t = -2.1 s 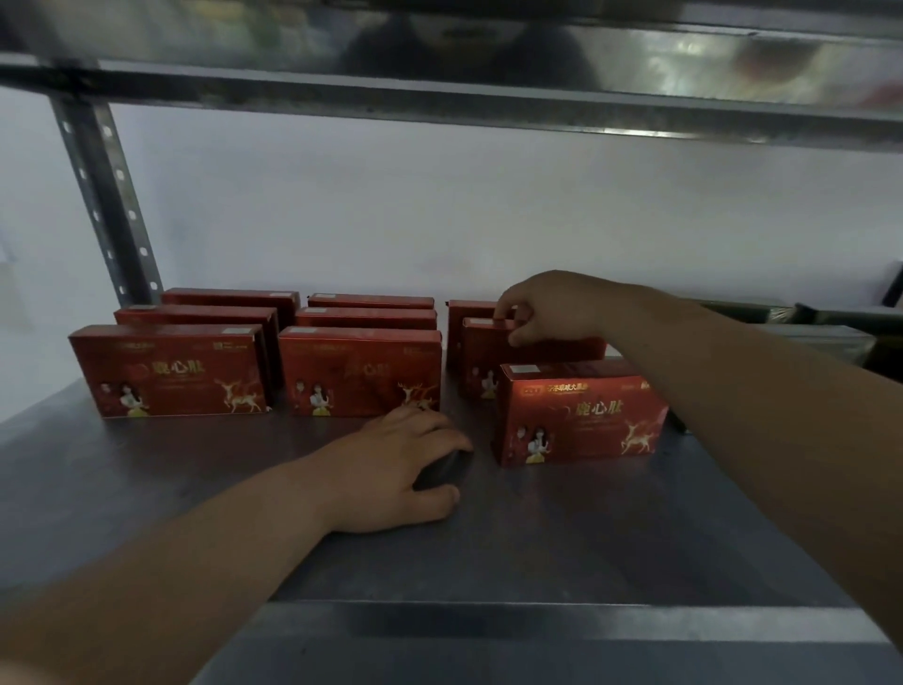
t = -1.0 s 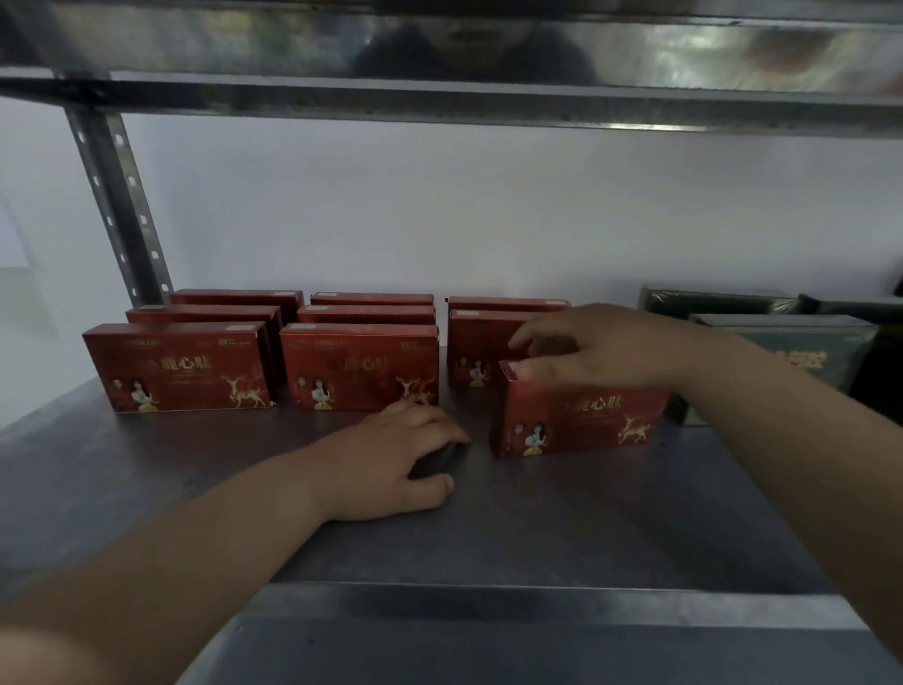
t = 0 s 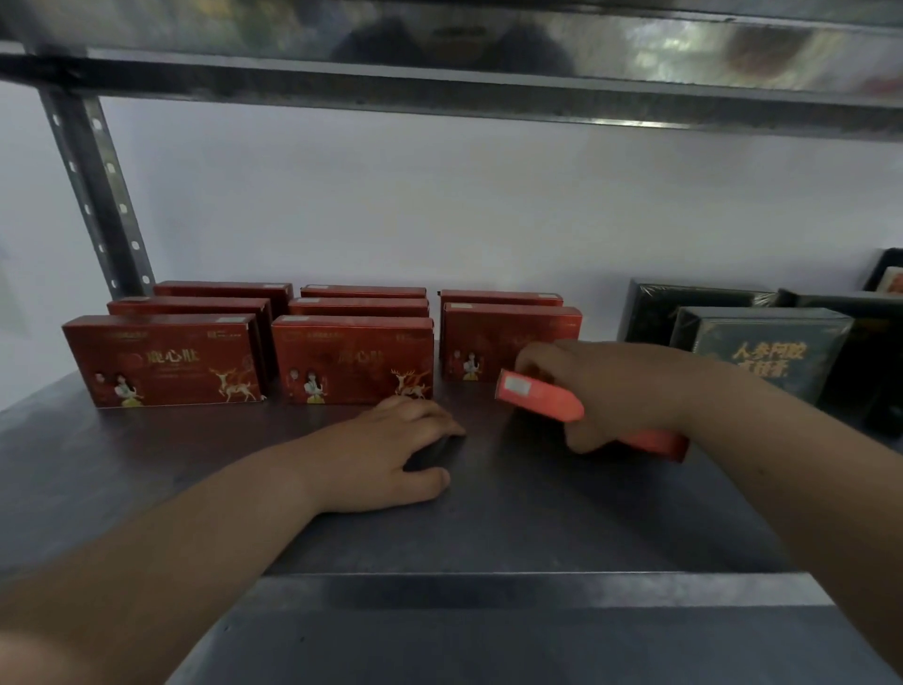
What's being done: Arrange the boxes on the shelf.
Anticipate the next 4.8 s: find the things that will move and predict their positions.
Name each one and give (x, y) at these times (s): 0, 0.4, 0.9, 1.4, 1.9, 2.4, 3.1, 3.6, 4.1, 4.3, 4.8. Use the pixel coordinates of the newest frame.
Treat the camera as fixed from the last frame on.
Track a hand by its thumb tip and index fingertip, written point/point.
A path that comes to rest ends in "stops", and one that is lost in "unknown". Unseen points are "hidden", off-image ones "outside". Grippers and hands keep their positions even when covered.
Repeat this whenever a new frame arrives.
red box with gold deer: (590, 417) (539, 379) (526, 366) (522, 366) (522, 365) (521, 384) stops
dark green box with gold lettering: (856, 314) (856, 314) (856, 314) (856, 314) (856, 314) (856, 314) (856, 314) (856, 314) (856, 314) (857, 322) (826, 324)
left hand: (450, 475)/(471, 424) (449, 483)/(478, 424) (451, 485)/(478, 424) (452, 485)/(479, 424) (453, 485)/(480, 424) (451, 483)/(484, 431) (707, 491)/(705, 439) (736, 296)/(731, 276) (713, 285)/(711, 252) (699, 299)/(694, 273) (665, 306)/(665, 292)
right hand: (568, 439)/(522, 374) (506, 376)/(499, 325) (496, 373)/(495, 322) (495, 371)/(493, 320) (497, 376)/(496, 322) (528, 396)/(520, 348) (775, 466)/(738, 423) (863, 325)/(836, 316) (832, 300)/(810, 280) (833, 328)/(805, 297) (807, 322)/(777, 292)

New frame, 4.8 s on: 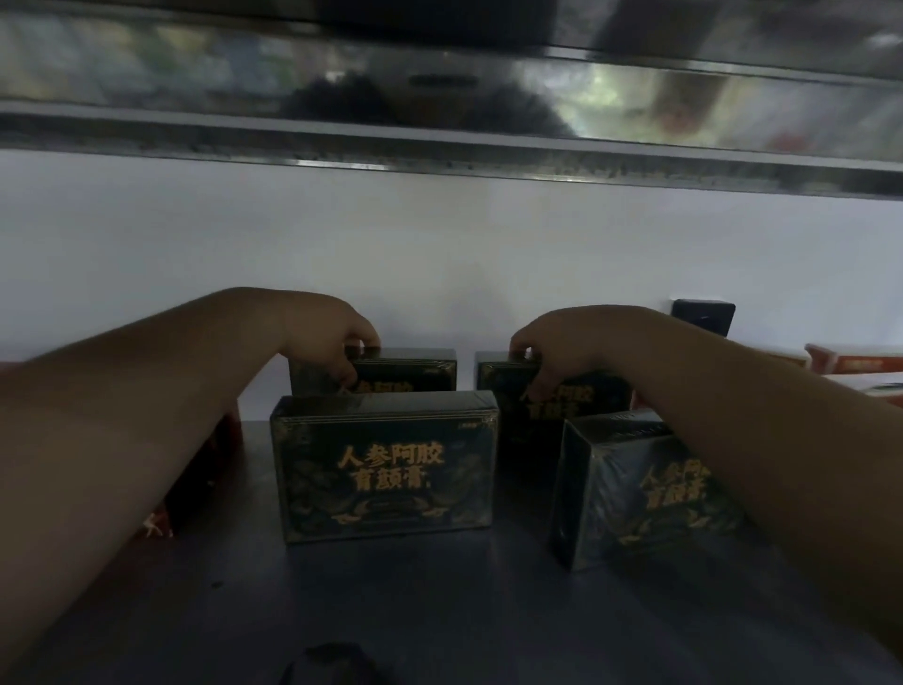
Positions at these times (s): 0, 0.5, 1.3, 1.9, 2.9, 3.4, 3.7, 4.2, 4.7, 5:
dark green box with gold lettering: (387, 468) (387, 468) (387, 468) (356, 470) (357, 454) (353, 451) (353, 451) (352, 443) (352, 443) hidden
dark green box with gold lettering: (660, 487) (660, 487) (660, 487) (599, 456) (573, 443) (572, 441) (572, 441) (567, 448) stops
dark green box with gold lettering: (550, 398) (537, 400) (546, 379) (546, 379) (546, 379) (546, 379) (546, 379) (546, 379) (546, 379) hidden
left hand: (356, 380)/(375, 360) (345, 378)/(366, 361) (453, 395)/(441, 369) (385, 466)/(399, 401) (394, 478)/(402, 382) (390, 476)/(395, 380) (389, 477)/(394, 378) (431, 459)/(447, 371) (728, 440)/(741, 361) (855, 385)/(848, 336)
right hand: (529, 397)/(515, 356) (514, 392)/(503, 354) (515, 410)/(510, 395) (538, 470)/(511, 397) (505, 473)/(504, 379) (507, 469)/(507, 377) (507, 469)/(506, 378) (548, 462)/(540, 384) (855, 455)/(798, 407) outside

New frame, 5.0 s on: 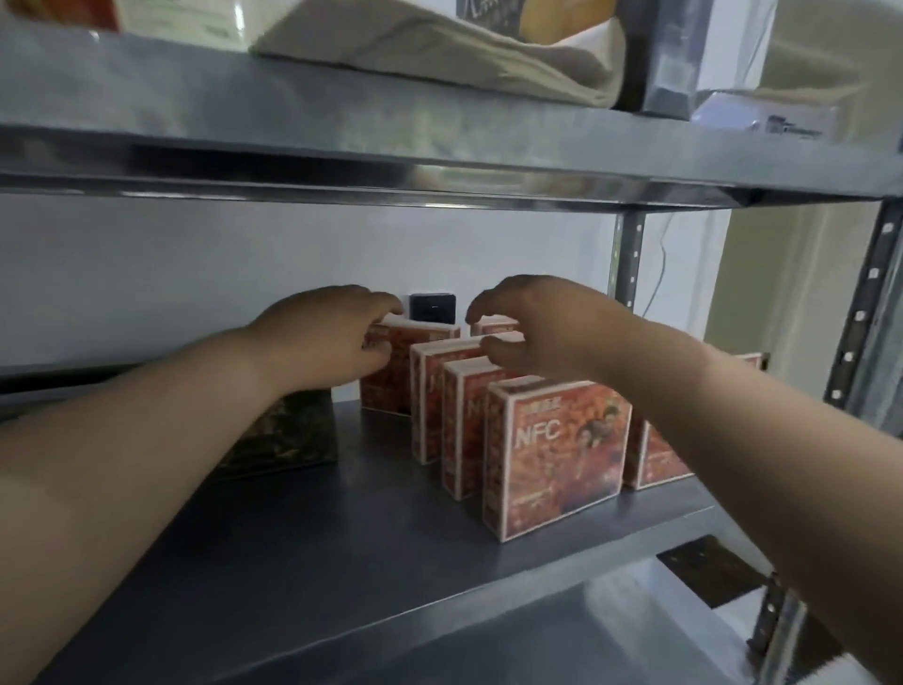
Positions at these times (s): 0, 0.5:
left hand: (395, 343)/(407, 309) (405, 324)/(412, 295)
right hand: (484, 341)/(465, 318) (524, 313)/(514, 302)

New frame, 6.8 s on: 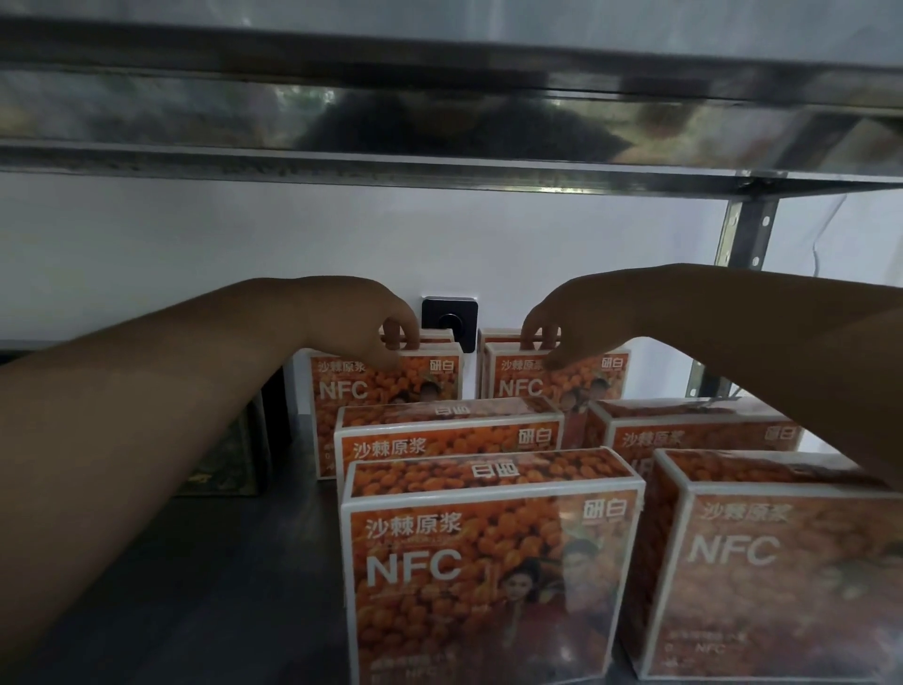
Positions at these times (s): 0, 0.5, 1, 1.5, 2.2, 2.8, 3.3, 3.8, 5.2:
orange NFC juice box: (490, 579) (490, 579) (490, 579) (490, 579) (490, 579) (490, 579) (490, 579) (490, 579) (405, 552)
orange NFC juice box: (783, 572) (783, 572) (783, 572) (783, 572) (783, 572) (783, 572) (783, 572) (783, 572) (688, 537)
orange NFC juice box: (449, 435) (449, 435) (449, 435) (442, 436) (381, 449) (371, 440) (365, 446) (366, 446) (367, 399)
orange NFC juice box: (691, 431) (691, 431) (691, 431) (702, 432) (614, 421) (585, 415) (585, 409) stops
orange NFC juice box: (559, 381) (559, 381) (536, 355) stops
left hand: (406, 359)/(421, 339) (397, 358)/(415, 339) (405, 349)/(423, 314) (535, 421)/(543, 390) (407, 419)/(424, 384) (395, 407)/(418, 366) (394, 424)/(425, 356) (400, 411)/(429, 347) (421, 586)/(434, 432)
right hand: (546, 359)/(529, 358) (559, 359)/(543, 358) (568, 362)/(552, 364) (646, 429)/(596, 398) (573, 424)/(559, 400) (543, 406)/(532, 383) unknown

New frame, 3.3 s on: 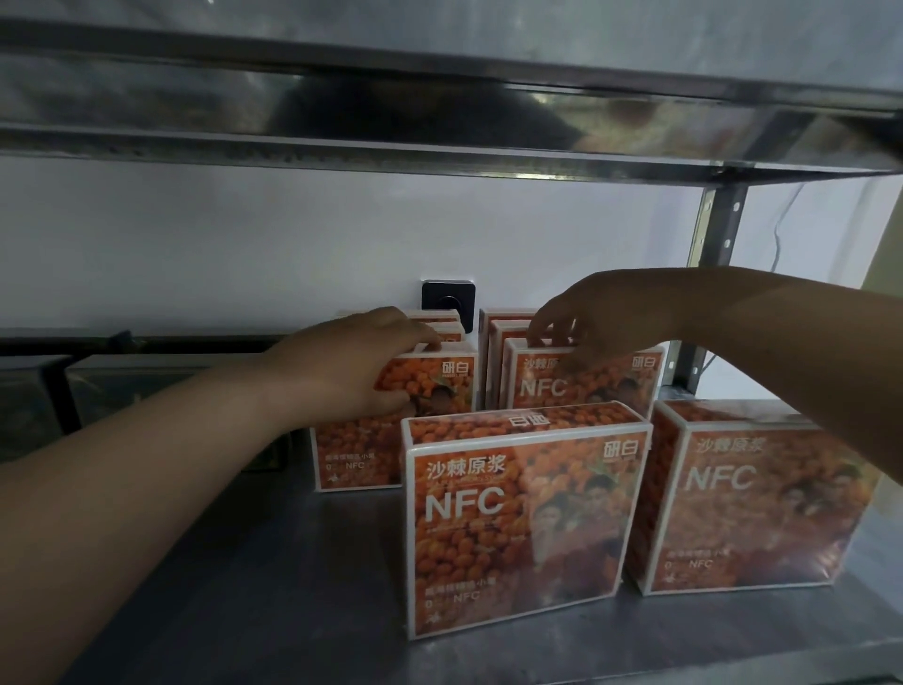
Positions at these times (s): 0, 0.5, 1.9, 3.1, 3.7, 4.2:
orange NFC juice box: (525, 521) (525, 521) (448, 500) (386, 468) (394, 466) (391, 457)
orange NFC juice box: (762, 501) (762, 501) (680, 480) (621, 448) (610, 443) (602, 438)
orange NFC juice box: (391, 417) (394, 415) (404, 369) stops
left hand: (419, 394)/(443, 332) (425, 382)/(447, 324) (459, 529)/(466, 396) (420, 472)/(415, 346) (395, 490)/(357, 433) (358, 470)/(326, 429)

